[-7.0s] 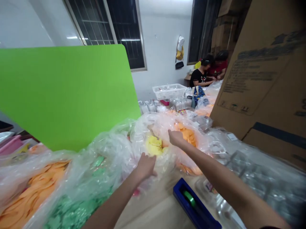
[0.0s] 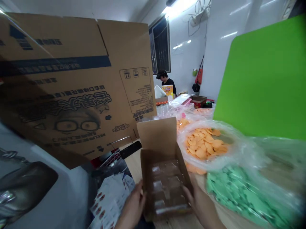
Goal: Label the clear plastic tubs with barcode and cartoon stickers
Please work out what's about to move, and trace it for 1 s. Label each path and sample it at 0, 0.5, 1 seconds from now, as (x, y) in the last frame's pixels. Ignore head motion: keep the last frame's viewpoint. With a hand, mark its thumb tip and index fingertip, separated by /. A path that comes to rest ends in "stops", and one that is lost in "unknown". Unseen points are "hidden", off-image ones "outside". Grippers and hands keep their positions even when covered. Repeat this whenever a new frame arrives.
open cardboard display box: (163, 172) (182, 134) (195, 108)
left hand: (147, 191)/(146, 179) (146, 139)/(144, 136) (146, 136)/(143, 133)

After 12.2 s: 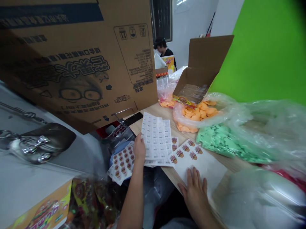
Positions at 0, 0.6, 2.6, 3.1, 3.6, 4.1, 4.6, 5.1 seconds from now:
cartoon sticker sheet: (198, 164) (218, 163) stops
barcode label sheet: (157, 139) (181, 163) outside outside outside outside outside outside
barcode label sheet: (158, 153) hidden (167, 142) stops
clear clamshell tub: hidden hidden (280, 214) (280, 214) (280, 214) (280, 214) (286, 215) outside
left hand: (145, 137)/(142, 135) (160, 151)/(159, 143) outside outside (272, 210)/(265, 217) outside (249, 213)/(250, 219) (247, 225)/outside
right hand: (180, 179)/(187, 170) (201, 177)/(191, 175) unknown

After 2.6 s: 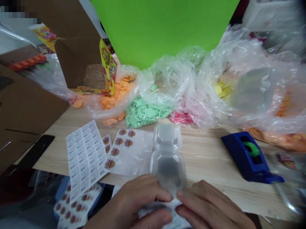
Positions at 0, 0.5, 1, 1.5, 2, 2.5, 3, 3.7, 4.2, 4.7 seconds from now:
barcode label sheet: (160, 215) (154, 218) (141, 207) (155, 203) (146, 202) (154, 208) (160, 202) (140, 199) (130, 203) (139, 200)
clear clamshell tub: (168, 159) (168, 159) (168, 159) (168, 159) (167, 160) (175, 153) (168, 152) (195, 158) (189, 158) (189, 158)
left hand: (171, 215)/(176, 215) (164, 199)/(159, 213) (144, 179)/(142, 189) (140, 206)/(141, 212) (139, 189)/(139, 196) (141, 200)/(142, 206) (150, 197)/(152, 206) (150, 171)/(147, 182) (152, 162)/(145, 172) (136, 166)/(134, 176)

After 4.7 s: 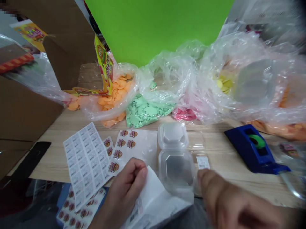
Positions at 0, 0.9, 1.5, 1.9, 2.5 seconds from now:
barcode label sheet: (153, 205) (171, 208) (175, 211) (179, 215) (173, 210)
clear clamshell tub: (175, 158) (173, 155) (178, 155) (180, 155) (177, 157)
left hand: (145, 169)/(144, 179) (154, 191)/(161, 200) (158, 207)/(161, 216) (162, 204)/(169, 210) (175, 185)/(179, 179)
right hand: (213, 225)/outside (183, 175)/(183, 154) (180, 168)/(179, 149) (178, 161)/(177, 150) (179, 171)/(174, 151)

